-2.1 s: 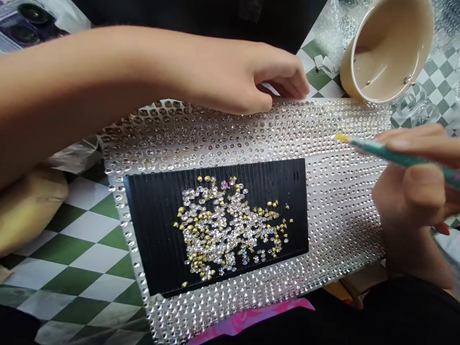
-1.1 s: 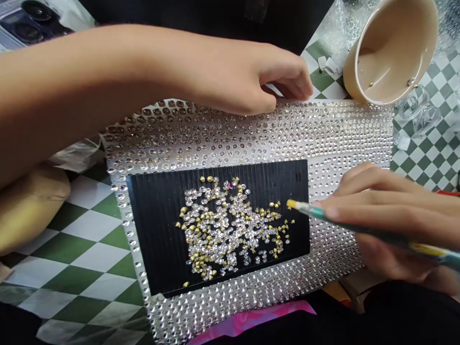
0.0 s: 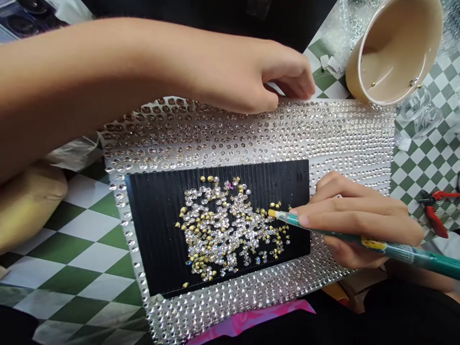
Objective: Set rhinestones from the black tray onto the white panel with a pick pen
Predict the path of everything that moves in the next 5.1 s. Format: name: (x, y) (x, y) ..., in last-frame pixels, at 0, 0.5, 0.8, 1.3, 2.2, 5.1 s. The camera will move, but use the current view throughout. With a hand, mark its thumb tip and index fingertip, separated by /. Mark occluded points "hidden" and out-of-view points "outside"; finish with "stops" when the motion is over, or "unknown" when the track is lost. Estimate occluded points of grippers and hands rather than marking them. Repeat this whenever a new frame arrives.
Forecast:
teal pick pen with yellow tip: (365, 242) (421, 118) (406, 119) (408, 149) (373, 229) (419, 123)
left hand: (275, 103)/(306, 103) (278, 105)/(305, 104) (281, 105)/(305, 104) (280, 101)/(306, 102) (288, 99)/(307, 100) (281, 101)/(304, 102)
right hand: (311, 233)/(294, 227) (390, 111)/(382, 95) (371, 110)/(361, 99) (382, 144)/(358, 139) (323, 221)/(309, 218) (388, 120)/(377, 105)

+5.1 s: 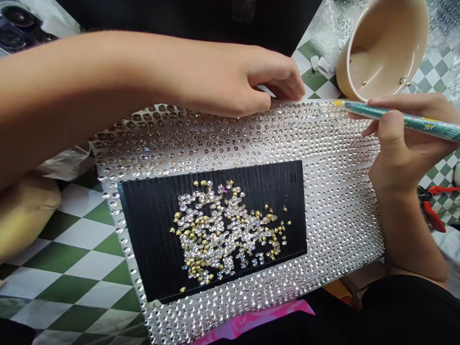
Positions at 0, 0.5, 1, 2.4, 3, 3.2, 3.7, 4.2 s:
teal pick pen with yellow tip: (408, 121) (404, 120) (389, 239) (405, 133) (402, 128) (402, 128) (398, 130) (380, 244)
right hand: (378, 119)/(367, 104) (373, 116)/(363, 102) (354, 225)/(331, 234) (378, 127)/(370, 108) (372, 124)/(367, 105) (370, 121)/(364, 103) (368, 123)/(360, 108) (334, 234)/(313, 228)

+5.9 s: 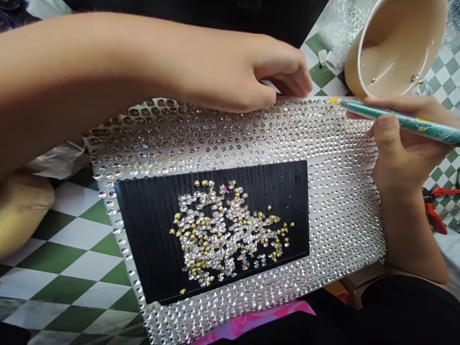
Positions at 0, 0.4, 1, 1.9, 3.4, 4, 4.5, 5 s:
teal pick pen with yellow tip: (404, 122) (410, 130) (371, 243) (407, 199) hidden (417, 126) (381, 254) (382, 262)
right hand: (381, 113)/(370, 98) (315, 191)/(304, 165) (317, 224)/(296, 217) (352, 197)/(339, 185) unknown

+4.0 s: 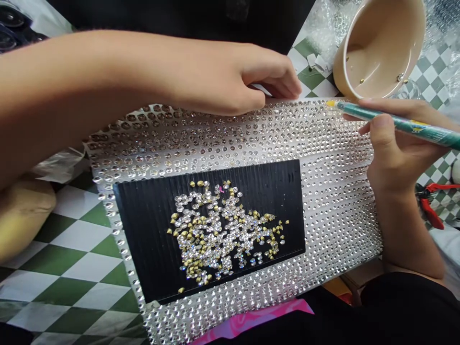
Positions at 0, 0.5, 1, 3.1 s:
teal pick pen with yellow tip: (401, 124) (369, 247) (370, 255) (403, 132)
right hand: (347, 137)/(349, 109) (330, 232)/(307, 238) (329, 241)/(312, 246) (397, 123)/(374, 112)

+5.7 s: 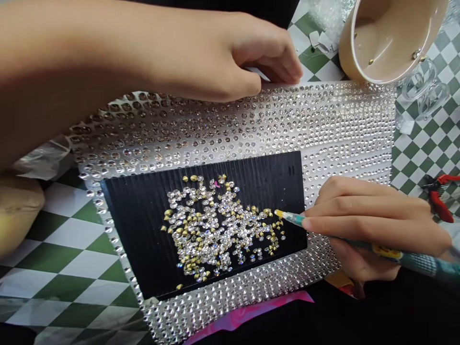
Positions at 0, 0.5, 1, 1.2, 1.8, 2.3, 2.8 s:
teal pick pen with yellow tip: hidden hidden (416, 110) (426, 107) (435, 105) (384, 258) (377, 263)

